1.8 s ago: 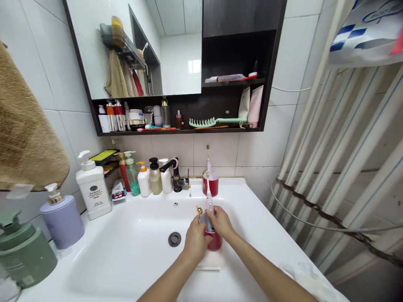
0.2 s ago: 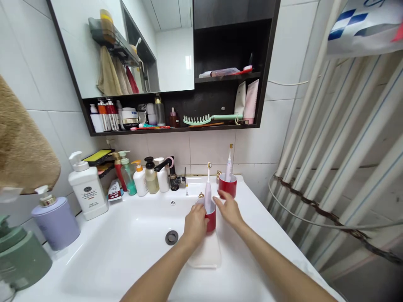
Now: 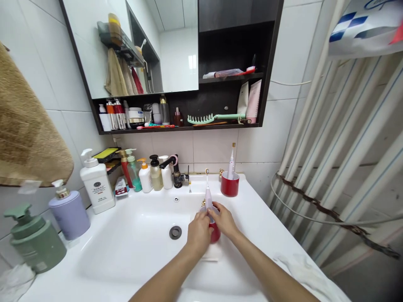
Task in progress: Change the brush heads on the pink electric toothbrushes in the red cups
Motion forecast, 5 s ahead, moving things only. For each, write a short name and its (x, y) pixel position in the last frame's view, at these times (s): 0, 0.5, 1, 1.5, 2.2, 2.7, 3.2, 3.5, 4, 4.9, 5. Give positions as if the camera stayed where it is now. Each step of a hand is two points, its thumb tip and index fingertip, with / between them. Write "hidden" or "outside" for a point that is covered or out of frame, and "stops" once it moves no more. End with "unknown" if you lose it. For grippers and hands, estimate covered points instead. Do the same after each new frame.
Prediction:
red cup with gold ornament: (213, 231) (212, 228) (210, 220) stops
pink and blue electric toothbrush: (209, 206) (215, 193) (201, 226) (198, 230) (200, 229) (204, 217) (205, 216) (205, 221) (199, 234) (201, 235) (202, 236)
white brush head with darker bristles: (207, 178) (223, 153) (180, 192) (177, 193) (179, 199) (198, 183) (197, 186) stops
white brush head with yellow bristles: (190, 187) (190, 187) (190, 187) (190, 187) (190, 187) (189, 185) (188, 184) (186, 185) (178, 191) stops
left hand: (209, 229)/(214, 223) (203, 219)/(206, 211) (188, 200)/(192, 203) (183, 200)/(186, 202) (179, 195)/(184, 201) (200, 185)/(200, 192) (191, 190)/(190, 190) (186, 192)/(186, 196) (184, 194)/(183, 197) (187, 194)/(186, 199) (187, 194)/(186, 199)
right hand: (210, 208)/(210, 202) (216, 191)/(214, 184) (200, 228)/(196, 226) (196, 229)/(193, 232) (199, 230)/(195, 232) (203, 224)/(198, 214) (204, 224)/(199, 213) (204, 223)/(199, 217) (197, 229)/(195, 234) (197, 227)/(198, 235) (198, 227)/(198, 235)

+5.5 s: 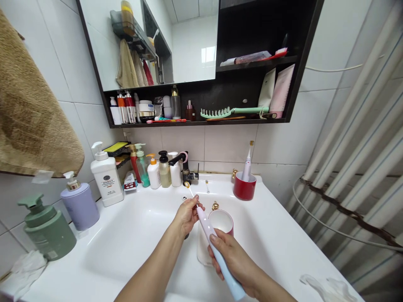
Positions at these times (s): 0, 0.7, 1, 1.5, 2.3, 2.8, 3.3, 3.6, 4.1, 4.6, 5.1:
red cup with gold ornament: (222, 225) (222, 225) (222, 225) (222, 225) (224, 237) (225, 193) (225, 186) (223, 182) stops
pink and blue electric toothbrush: (215, 246) (216, 242) (216, 242) (215, 243) (221, 212) (224, 170) (223, 164) stops
white brush head with yellow bristles: (190, 190) (195, 192) (195, 191) (194, 188) (221, 178) (225, 149) stops
left hand: (199, 196)/(198, 201) (203, 197)/(201, 204) (204, 197)/(202, 204) (203, 193)/(206, 203) (219, 236)/(223, 232) (224, 190)/(225, 188) (223, 180)/(225, 177) (221, 184)/(219, 173) (255, 160)/(224, 125) (213, 148)/(236, 182) (215, 222)/(215, 243)
right hand: (211, 234)/(210, 243) (210, 233)/(206, 231) (210, 233)/(206, 233) (210, 231)/(205, 235) (219, 208)/(216, 208) (221, 172)/(221, 172) (221, 166)/(221, 164) (229, 167)/(230, 160) (252, 161)/(270, 124) (269, 158)/(255, 188) (247, 180)/(248, 181)

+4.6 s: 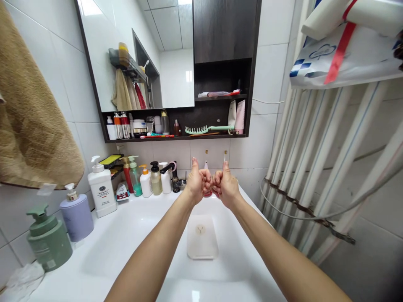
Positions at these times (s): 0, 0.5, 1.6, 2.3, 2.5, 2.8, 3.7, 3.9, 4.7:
red cup with gold ornament: (222, 187) (221, 188) (205, 226) (207, 221) stops
pink electric toothbrush with cartoon print: (225, 164) (225, 164) (198, 206) (190, 208) (193, 213) (190, 214) stops
white brush head with yellowish bristles: (225, 155) (225, 155) (187, 177) (167, 186) (178, 186) (177, 190) (174, 194) stops
left hand: (193, 158)/(206, 178) (200, 216)/(200, 233) (193, 190)/(194, 188) (177, 194)/(178, 192) (184, 196)/(186, 196) (182, 197)/(184, 198) (179, 200)/(180, 199) stops
right hand: (225, 162)/(219, 182) (222, 181)/(224, 182) (207, 229)/(205, 227) (210, 214)/(201, 213) (200, 217)/(197, 223) (195, 225)/(195, 229) (193, 228)/(194, 232) stops

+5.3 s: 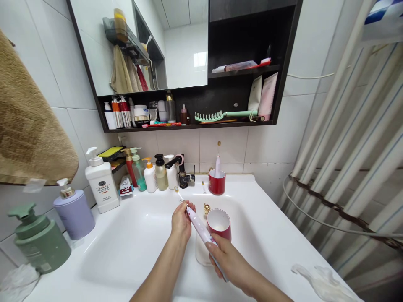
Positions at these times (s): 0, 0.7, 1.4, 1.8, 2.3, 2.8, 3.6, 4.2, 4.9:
pink electric toothbrush with cartoon print: (203, 233) (208, 225) (221, 217) (221, 221) (203, 232) (206, 237) (208, 233) (208, 229) (208, 228)
white brush head with yellowish bristles: (179, 195) (192, 190) (197, 183) (197, 185) stops
white brush head with darker bristles: (203, 187) (203, 187) (203, 187) (197, 186) (183, 193) (181, 194) (185, 187) (188, 186) (189, 186)
left hand: (186, 202)/(188, 202) (197, 195)/(197, 197) (206, 187)/(205, 186) (199, 191)/(198, 191) (186, 195)/(186, 198) (187, 195)/(186, 200) (191, 194)/(197, 199) stops
right hand: (207, 240)/(207, 249) (211, 240)/(205, 233) (217, 238)/(209, 225) (218, 238)/(209, 227) (207, 243)/(202, 241) (209, 241)/(208, 251) (210, 240)/(205, 243) (212, 240)/(205, 235) (210, 238)/(205, 236)

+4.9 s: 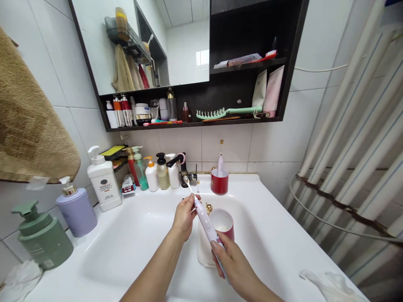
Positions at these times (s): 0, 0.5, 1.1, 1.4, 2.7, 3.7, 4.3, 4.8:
red cup with gold ornament: (222, 226) (222, 226) (223, 234) (224, 237) (241, 186) stops
red cup with gold ornament: (219, 182) (219, 182) (219, 182) (219, 182) (221, 181) (216, 230) (221, 223) (221, 223)
pink electric toothbrush with cartoon print: (209, 230) (210, 233) (230, 202) (221, 209) (241, 168) stops
pink and blue electric toothbrush: (220, 167) (220, 167) (220, 167) (220, 167) (220, 167) (212, 213) (208, 225) (200, 230)
white brush head with darker bristles: (190, 185) (190, 186) (235, 156) (225, 173) (241, 147) stops
white brush head with yellow bristles: (222, 147) (222, 147) (222, 147) (222, 147) (222, 147) (203, 179) (178, 182) (175, 191)
left hand: (195, 195)/(199, 199) (197, 196)/(201, 201) (220, 229)/(218, 223) (220, 239)/(224, 236) (227, 191)/(227, 182) (213, 197)/(210, 195) (187, 194)/(189, 194) (181, 198)/(183, 199)
right hand: (211, 240)/(206, 237) (213, 240)/(207, 242) (226, 199)/(225, 200) (218, 206)/(218, 210) (241, 166)/(242, 163) (221, 235)/(213, 233) (211, 233)/(208, 233) (201, 235)/(206, 247)

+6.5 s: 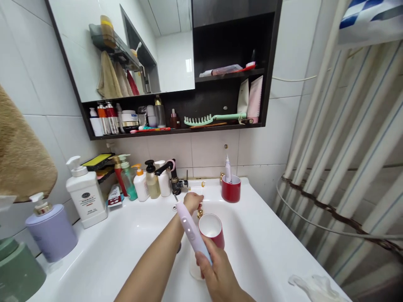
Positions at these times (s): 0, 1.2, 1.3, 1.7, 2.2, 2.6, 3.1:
pink and blue electric toothbrush: (194, 236) (197, 231) (196, 230) (185, 250) (185, 249) (187, 248) (188, 249)
white brush head with yellowish bristles: hidden (192, 192) (190, 194) (161, 199) (165, 199) (167, 200) (171, 200)
left hand: (201, 196)/(201, 200) (192, 198)/(191, 197) (190, 198)/(188, 199) (165, 201)/(164, 204) (168, 200)/(166, 205) (171, 201)/(169, 207) (174, 202)/(176, 208)
right hand: (198, 252)/(190, 240) (201, 247)/(194, 237) (201, 245)/(194, 238) (188, 254)/(190, 270) (189, 250)/(190, 266) (189, 253)/(190, 269) (190, 250)/(192, 269)

